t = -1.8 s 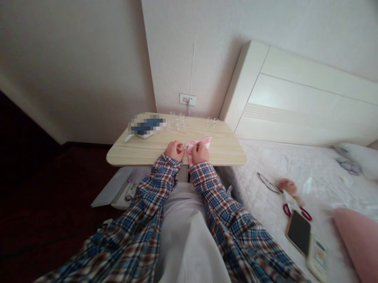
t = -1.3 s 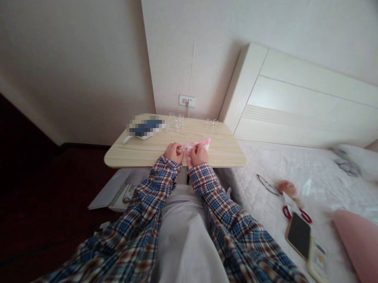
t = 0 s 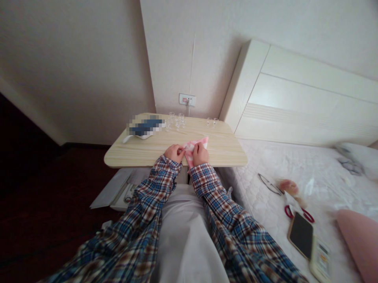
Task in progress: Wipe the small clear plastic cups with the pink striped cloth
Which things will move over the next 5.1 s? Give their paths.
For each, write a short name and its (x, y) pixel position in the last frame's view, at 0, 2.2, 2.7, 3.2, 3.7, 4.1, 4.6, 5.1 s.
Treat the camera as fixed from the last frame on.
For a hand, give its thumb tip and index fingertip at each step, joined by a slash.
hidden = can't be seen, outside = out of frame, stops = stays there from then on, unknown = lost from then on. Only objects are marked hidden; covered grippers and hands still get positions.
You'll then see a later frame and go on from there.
left hand: (185, 151)/(184, 151) (189, 151)/(189, 150) (190, 151)/(188, 148) (189, 151)/(188, 149) (190, 152)/(189, 149) (190, 152)/(189, 148) (190, 149)/(189, 145) (190, 146)/(190, 143)

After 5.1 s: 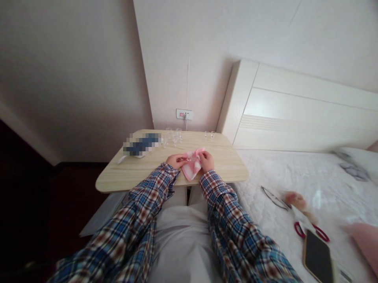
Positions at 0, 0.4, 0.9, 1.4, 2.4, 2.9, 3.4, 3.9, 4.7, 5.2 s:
pink and white striped cloth: (193, 164) (190, 162) (192, 150) (191, 149) (191, 151) (190, 149) (191, 147) stops
small clear plastic cup: (187, 159) (187, 156) (189, 149) stops
left hand: (189, 162)/(188, 159) (188, 158)/(187, 157) (188, 152)/(188, 151) (188, 150)/(190, 149) (189, 151)/(190, 152) (188, 151)/(190, 151) stops
right hand: (199, 153)/(197, 157) (192, 150)/(192, 152) (193, 143)/(193, 145) (195, 141)/(195, 143) (195, 142)/(195, 145) (195, 142)/(193, 144) (194, 143)/(190, 144) (194, 144)/(191, 144) (199, 142)/(196, 141) (195, 144)/(192, 143)

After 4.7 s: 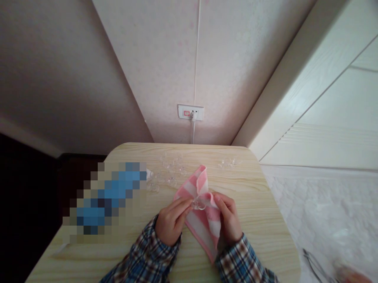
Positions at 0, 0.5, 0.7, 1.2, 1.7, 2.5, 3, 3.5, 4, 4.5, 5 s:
small clear plastic cup: (198, 204) (200, 211) (200, 212) (199, 210) (197, 206) (198, 208) (194, 205) (192, 205) (196, 205) (195, 202) (198, 204)
left hand: (190, 209)/(195, 202) (193, 210)/(198, 207) (193, 210)/(197, 210) (194, 210)/(192, 214) (192, 210)/(195, 206) (196, 212)/(193, 211) (193, 211)/(196, 203) (192, 211)/(194, 201) (195, 213)/(193, 207) stops
right hand: (216, 198)/(212, 197) (210, 203)/(204, 202) (209, 203)/(203, 203) (207, 205)/(201, 205) (211, 200)/(206, 202) (210, 201)/(204, 202) (209, 202)/(204, 201) (209, 203)/(204, 201) (208, 203)/(202, 199) stops

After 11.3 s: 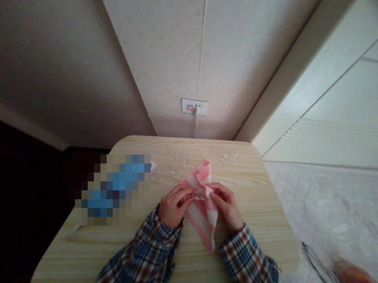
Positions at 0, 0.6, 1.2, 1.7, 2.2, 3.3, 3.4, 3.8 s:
left hand: (192, 197)/(196, 192) (192, 198)/(192, 193) (195, 201)/(192, 198) (193, 199)/(190, 198) (194, 198)/(192, 196) (195, 200)/(195, 188) (196, 201)/(195, 190) (196, 200)/(194, 192)

